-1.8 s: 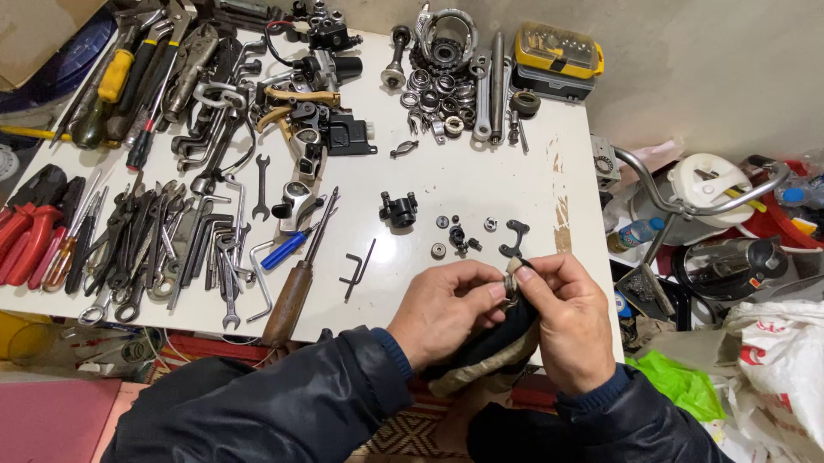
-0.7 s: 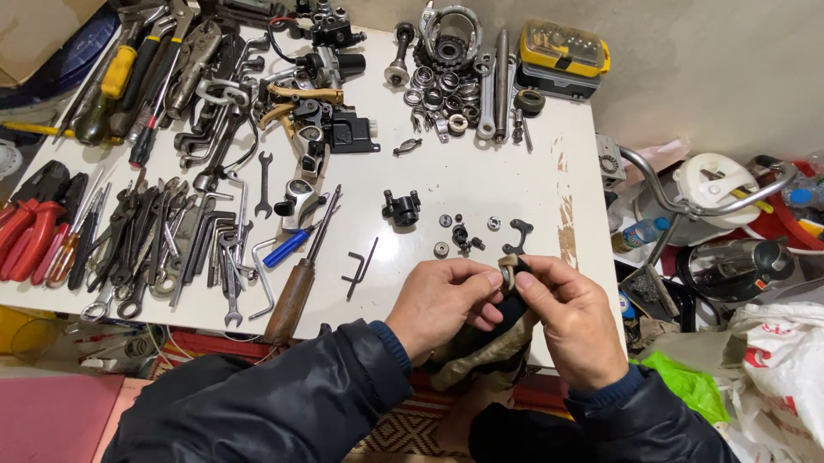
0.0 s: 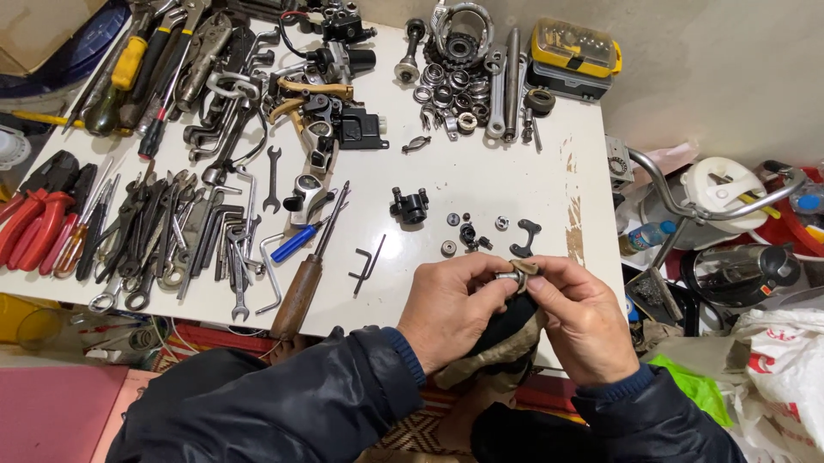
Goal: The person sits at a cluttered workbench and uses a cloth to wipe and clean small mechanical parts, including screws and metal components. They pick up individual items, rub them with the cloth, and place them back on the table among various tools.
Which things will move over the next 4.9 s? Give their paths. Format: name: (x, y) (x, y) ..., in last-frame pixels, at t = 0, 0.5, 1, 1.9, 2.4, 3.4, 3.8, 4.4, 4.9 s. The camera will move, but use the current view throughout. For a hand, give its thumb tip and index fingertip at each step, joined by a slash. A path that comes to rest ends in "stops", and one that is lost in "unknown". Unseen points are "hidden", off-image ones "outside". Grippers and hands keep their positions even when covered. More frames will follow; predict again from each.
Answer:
black and beige striped cloth: (497, 340) (498, 338) (505, 350) (509, 359) (503, 353) (505, 340) (506, 353) (507, 352) (507, 359)
round metal disc with stem: (512, 277) (517, 279) (525, 291) (527, 300) (520, 291) (526, 279) (523, 297) (530, 298) (521, 304)
left hand: (511, 283)/(516, 277) (509, 283)/(517, 282) (517, 291)/(524, 293) (522, 296)/(520, 318) (513, 292)/(519, 290) (517, 284)/(524, 280) (514, 289)/(515, 294) (517, 295)/(514, 305) (516, 292)/(506, 313)
right hand: (531, 282)/(525, 263) (543, 275)/(539, 257) (540, 282)/(539, 267) (534, 288)/(535, 276) (530, 296)/(529, 280) (555, 272)/(559, 257) (534, 293)/(532, 276) (536, 293)/(532, 284) (528, 297)/(533, 296)

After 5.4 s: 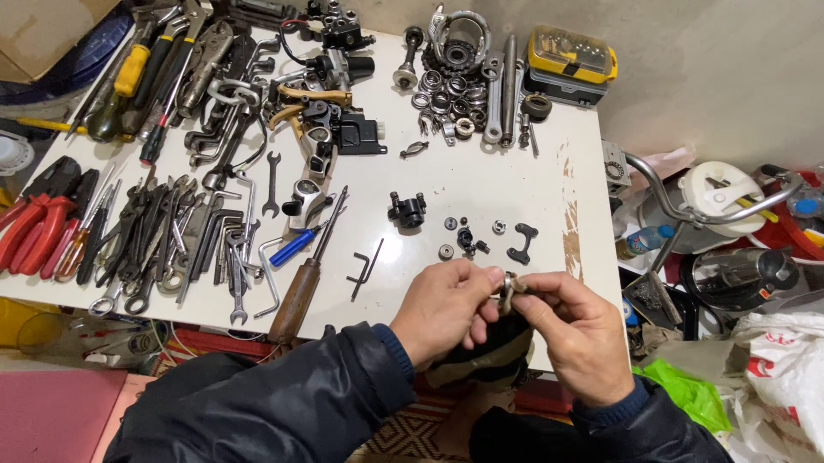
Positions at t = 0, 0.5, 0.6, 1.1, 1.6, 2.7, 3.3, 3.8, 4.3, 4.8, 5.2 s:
round metal disc with stem: (506, 289) (510, 310) (511, 310) (504, 297) (510, 280) (518, 284) (517, 277) (518, 286) (516, 294) stops
left hand: (500, 269)/(495, 298) (509, 283)/(491, 315) (508, 286)/(491, 320) (504, 279)/(498, 316) (501, 276)/(504, 289) (511, 282)/(510, 286) (507, 268)/(515, 280) (511, 283)/(509, 287) stops
right hand: (519, 301)/(518, 286) (520, 308)/(517, 293) (521, 307)/(516, 298) (515, 313)/(508, 291) (540, 289)/(537, 267) (548, 275)/(552, 263) (548, 272)/(549, 259) (526, 289)/(529, 280) (527, 296)/(531, 282) stops

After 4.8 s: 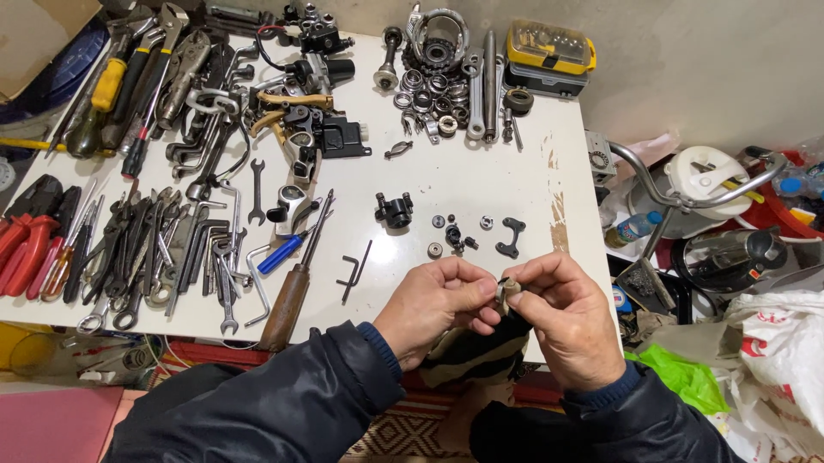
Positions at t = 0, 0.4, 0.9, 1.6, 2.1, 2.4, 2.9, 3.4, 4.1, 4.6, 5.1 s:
left hand: (495, 284)/(493, 288) (495, 283)/(492, 289) (482, 270)/(484, 279) (495, 282)/(491, 286) (496, 285)/(494, 288) (493, 283)/(491, 287) (492, 280)/(498, 272) (494, 281)/(497, 275) (497, 292)/(502, 300) (487, 277)/(491, 290) (490, 283)/(494, 286)
right hand: (511, 297)/(520, 278) (511, 296)/(514, 277) (502, 291)/(496, 272) (510, 296)/(512, 276) (512, 294)/(514, 275) (510, 298)/(517, 271) (512, 288)/(511, 278) (510, 291)/(511, 275) (513, 308)/(517, 301) (510, 294)/(506, 287) (506, 298)/(498, 285)

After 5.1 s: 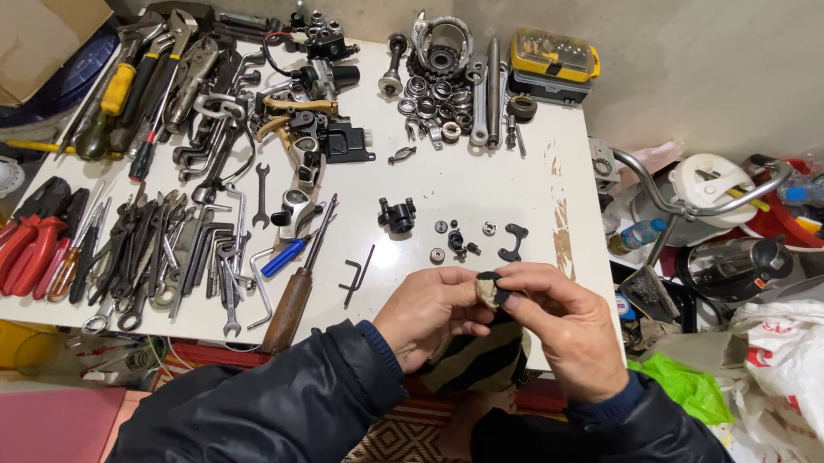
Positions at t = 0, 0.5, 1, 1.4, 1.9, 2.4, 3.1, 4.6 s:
black and beige striped cloth: (482, 358) (488, 346) (485, 351) (512, 323) (587, 314) (575, 322) (578, 322) (566, 323)
round metal disc with stem: (494, 287) (498, 279) (497, 282) (485, 278) hidden hidden (492, 196) (492, 196)
left hand: (491, 287)/(496, 289) (490, 270)/(496, 283) (493, 270)/(496, 298) (481, 273)/(484, 275) (478, 238)/(475, 235) (489, 205)/(488, 202) (482, 198)/(491, 176) (489, 231)/(489, 216)
right hand: (507, 301)/(500, 288) (535, 278)/(536, 259) (514, 292)/(516, 279) (591, 259)/(604, 238) (684, 243)/(708, 231) (629, 257)/(632, 241) (611, 267)/(618, 248) (606, 274)/(598, 256)

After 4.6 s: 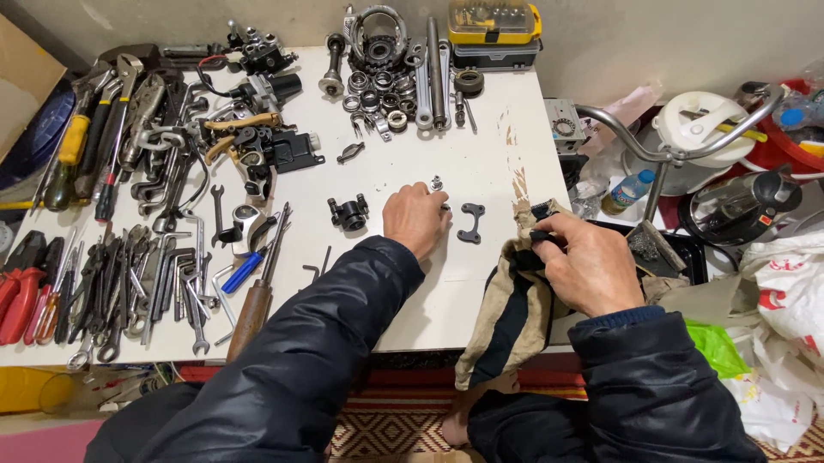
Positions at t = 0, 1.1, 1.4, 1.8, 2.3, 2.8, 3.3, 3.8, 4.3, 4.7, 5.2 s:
black and beige striped cloth: (512, 301) (477, 316) (465, 319) (452, 317) (455, 319) (459, 318) (451, 324) (444, 325) (451, 320) (451, 324) (447, 326)
small silver nut: (445, 216) (433, 278) (431, 275) hidden hidden hidden hidden hidden (437, 273) stops
left hand: (444, 218)/(442, 204) (443, 291)/(436, 272) (426, 273)/(440, 261) (423, 269)/(435, 263) (430, 273)/(445, 274) (427, 276)/(444, 274) (424, 270)/(441, 270) (428, 278)/(441, 272) (425, 271)/(437, 261) (431, 281)/(440, 272) (432, 280)/(440, 266)
right hand: (544, 245)/(537, 228) (464, 283)/(448, 267) (453, 282)/(440, 262) (440, 285)/(426, 269) (434, 282)/(434, 260) (455, 268)/(449, 253) (434, 279)/(431, 258) (433, 280)/(431, 276) (449, 274)/(443, 268) (438, 277)/(437, 279) (429, 277)/(428, 274)

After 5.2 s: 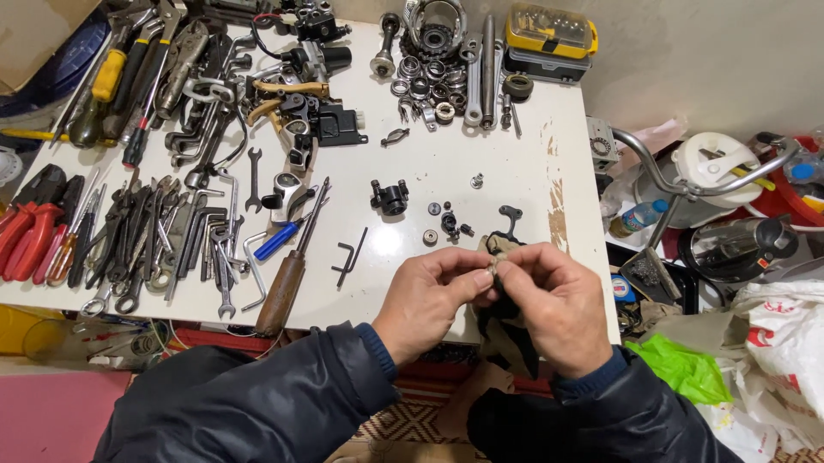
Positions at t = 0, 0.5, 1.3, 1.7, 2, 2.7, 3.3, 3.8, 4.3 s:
left hand: (488, 273)/(492, 260) (483, 261)/(487, 247) (485, 262)/(485, 252) (486, 263)/(487, 253) (480, 260)/(484, 243) (483, 264)/(490, 251) (479, 264)/(486, 246) (481, 262)/(489, 252) (487, 263)/(491, 254)
right hand: (491, 269)/(489, 266) (498, 262)/(496, 253) (493, 270)/(487, 267) (494, 271)/(489, 270) (522, 262)/(517, 255) (499, 274)/(501, 271) (523, 254)/(518, 243) (500, 262)/(499, 251) (501, 264)/(498, 261)

